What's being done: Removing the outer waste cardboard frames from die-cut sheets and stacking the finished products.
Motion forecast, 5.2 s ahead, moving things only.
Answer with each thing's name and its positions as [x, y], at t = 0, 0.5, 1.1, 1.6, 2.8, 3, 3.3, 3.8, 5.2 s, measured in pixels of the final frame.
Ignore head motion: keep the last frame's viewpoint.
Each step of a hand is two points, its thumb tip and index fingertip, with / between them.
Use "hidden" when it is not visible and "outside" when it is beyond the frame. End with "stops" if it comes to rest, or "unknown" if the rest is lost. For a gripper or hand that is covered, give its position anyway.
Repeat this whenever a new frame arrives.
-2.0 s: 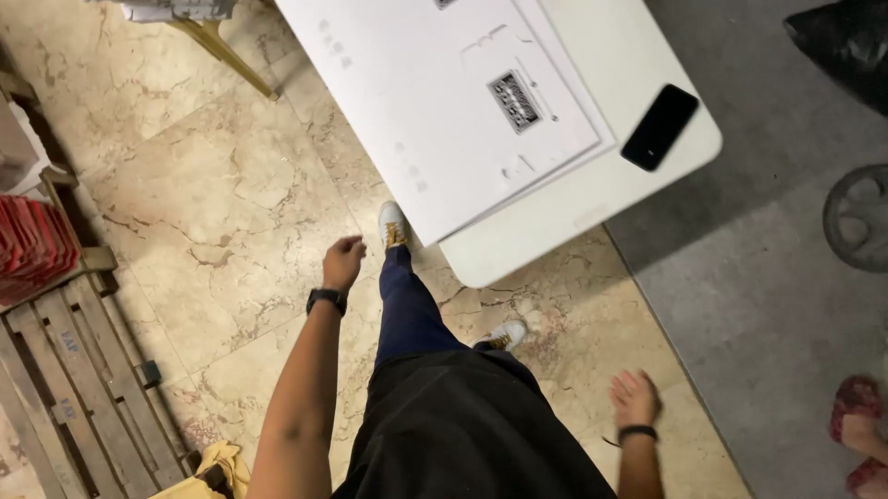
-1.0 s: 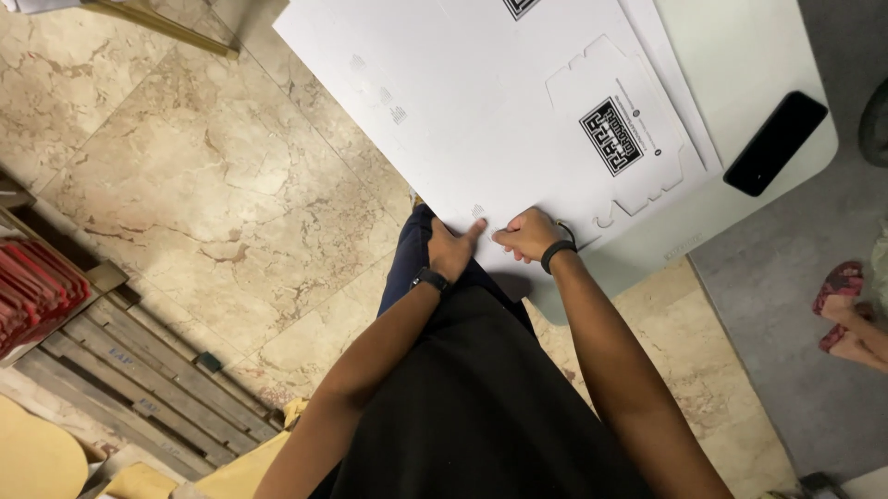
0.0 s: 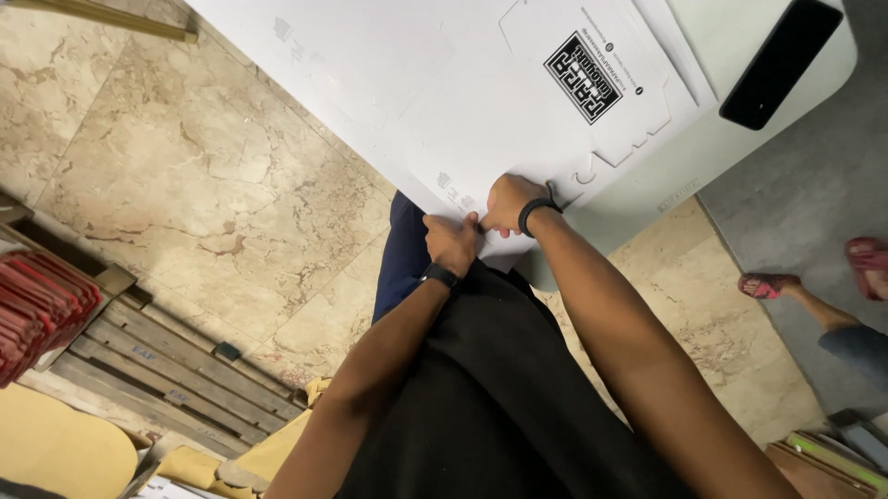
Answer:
stack of white die-cut cardboard sheets: [437, 83] [430, 77] [450, 63] [449, 52] [446, 39] [449, 27] [425, 33] [453, 25] [473, 20]
left hand: [472, 214]/[442, 222] [473, 227]/[465, 245] [425, 153]/[391, 152] [424, 178]/[392, 171] [354, 113]/[354, 150] [395, 136]/[379, 181] [398, 134]/[381, 191] [358, 160]/[349, 178] outside
right hand: [489, 226]/[496, 233] [488, 219]/[491, 229] [425, 165]/[438, 190] [408, 154]/[432, 178] [413, 155]/[429, 176] [415, 147]/[429, 174] [433, 162]/[447, 174] [551, 222]/[554, 233] [531, 12]/[514, 47]

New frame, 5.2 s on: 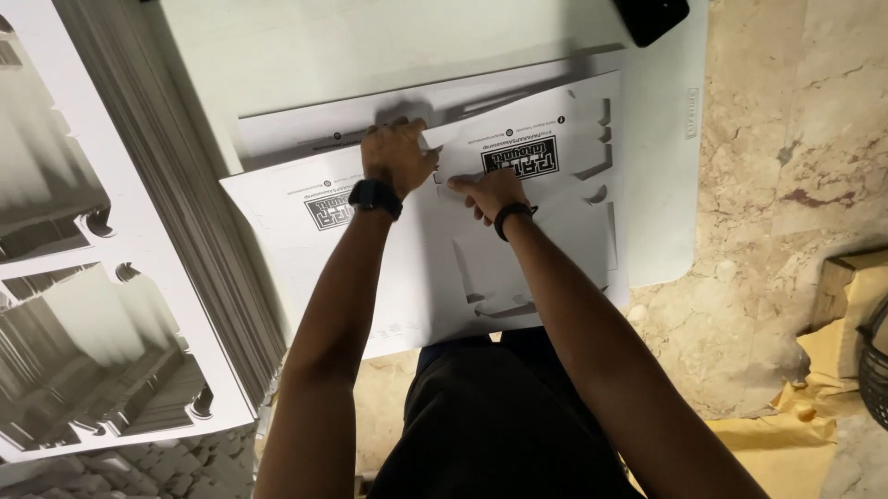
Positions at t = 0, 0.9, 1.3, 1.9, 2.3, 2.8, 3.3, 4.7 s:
stack of white die-cut cardboard sheets: [433, 222] [429, 215] [424, 211] [410, 208] [431, 211] [434, 213] [429, 213] [432, 240]
left hand: [436, 150]/[423, 136] [426, 226]/[387, 187] [533, 272]/[526, 222] [578, 303]/[587, 234] [579, 298]/[592, 231] [569, 297]/[590, 232] [428, 243]/[410, 217] [300, 267]/[292, 268]
right hand: [453, 186]/[467, 206] [473, 219]/[485, 232] [619, 283]/[633, 286] [592, 307]/[581, 304] [595, 303]/[588, 309] [582, 312]/[583, 310] [588, 300]/[602, 298] [457, 230]/[467, 246]

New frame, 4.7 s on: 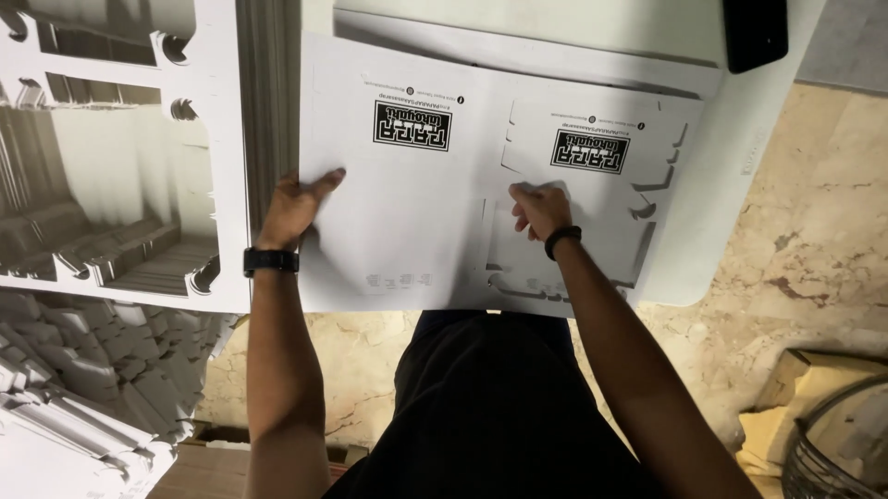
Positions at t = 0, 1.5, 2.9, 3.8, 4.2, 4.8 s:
stack of white die-cut cardboard sheets: [486, 191] [505, 187] [489, 189] [503, 188] [506, 190] [533, 195]
left hand: [352, 172]/[336, 175] [521, 261]/[493, 294] [354, 180]/[336, 202] [473, 250]/[447, 277] [478, 255]/[456, 290] [552, 320]/[534, 308]

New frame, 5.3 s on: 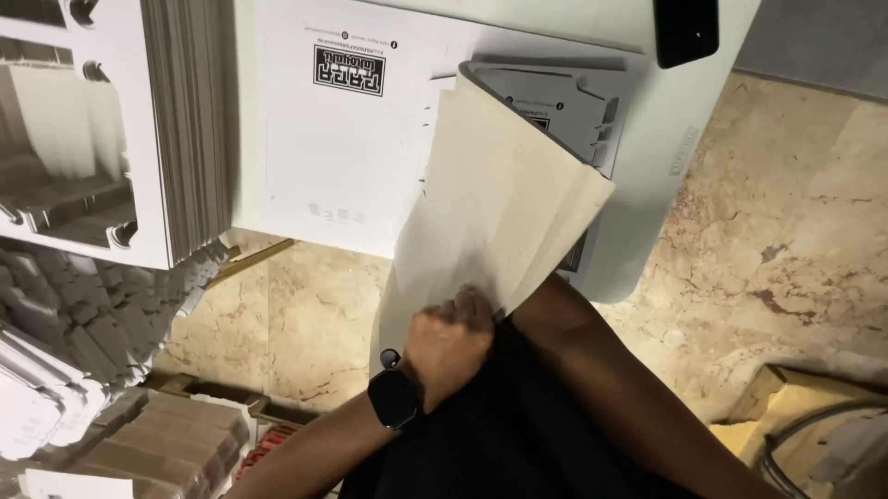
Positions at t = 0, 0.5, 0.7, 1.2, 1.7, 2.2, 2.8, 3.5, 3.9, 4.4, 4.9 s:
stack of white die-cut cardboard sheets: [479, 201] [402, 174] [408, 168] [403, 164] [394, 171] [406, 168] [412, 163] [400, 167] [402, 158] [403, 151] [404, 133]
left hand: [475, 317]/[474, 292] [250, 175]/[224, 188] [275, 188]/[205, 186] [336, 252]/[356, 263] [378, 253]/[383, 263] [354, 263]/[363, 270] [424, 101]/[410, 38] [405, 136]/[409, 148] [418, 119]/[404, 118] [404, 110]/[406, 99] [430, 80]/[424, 46]
right hand: [445, 180]/[455, 185] [425, 175]/[435, 192] [421, 176]/[433, 193] [424, 172]/[439, 192] [423, 195]/[438, 209] [448, 170]/[442, 177] [463, 162]/[452, 174] [450, 151]/[440, 172] [436, 149]/[443, 180] [444, 142]/[445, 176] [420, 153]/[437, 178]

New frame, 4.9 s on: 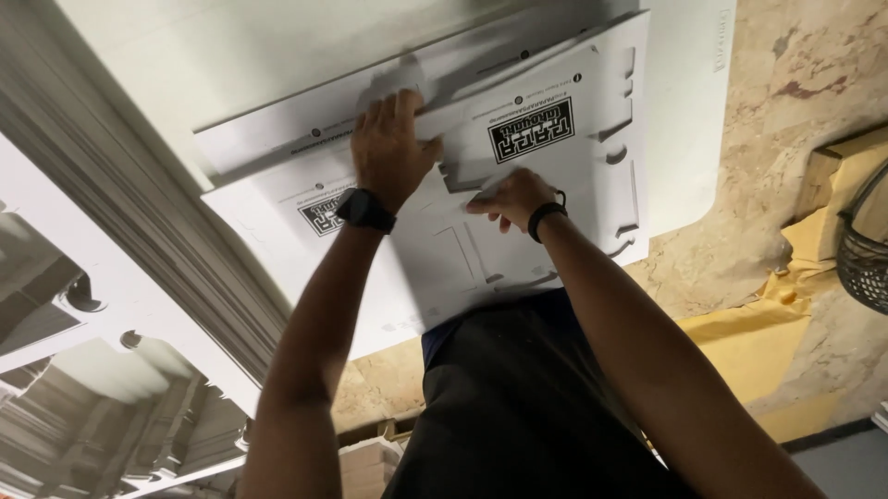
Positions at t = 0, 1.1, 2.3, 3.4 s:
stack of white die-cut cardboard sheets: [441, 201] [457, 186] [474, 188] [470, 187]
left hand: [436, 134]/[419, 109] [484, 189]/[461, 207] [472, 199]/[483, 173] [460, 192]/[451, 209]

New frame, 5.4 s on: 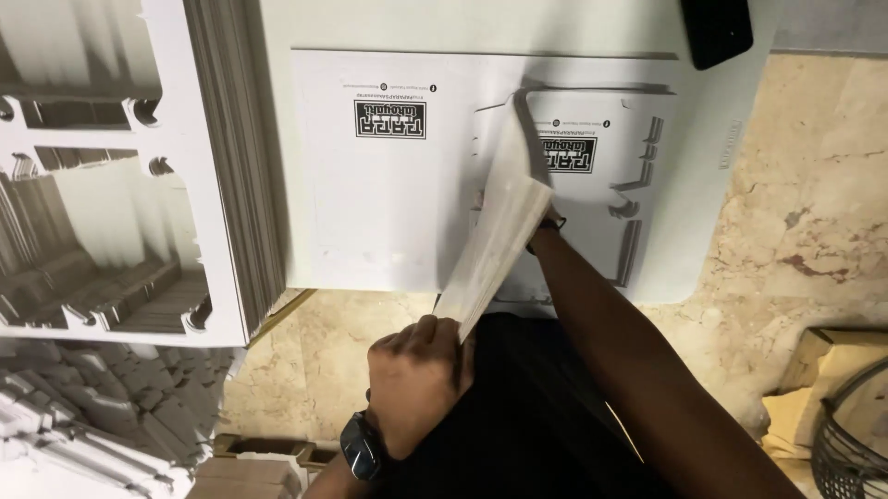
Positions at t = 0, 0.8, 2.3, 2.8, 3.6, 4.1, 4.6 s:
stack of white die-cut cardboard sheets: [499, 208] [439, 192] [459, 202] [420, 192] [377, 194] stops
bunch of white printed box blanks: hidden [555, 199] [560, 207] [648, 254] [602, 263] outside outside
left hand: [466, 328]/[448, 346] [319, 218]/[261, 195] [592, 369]/[581, 339] [528, 341]/[525, 343] [504, 363]/[480, 310] outside outside
right hand: [525, 219]/[529, 219] [602, 261]/[604, 270] [610, 276]/[596, 276] [726, 295]/[735, 294] unknown

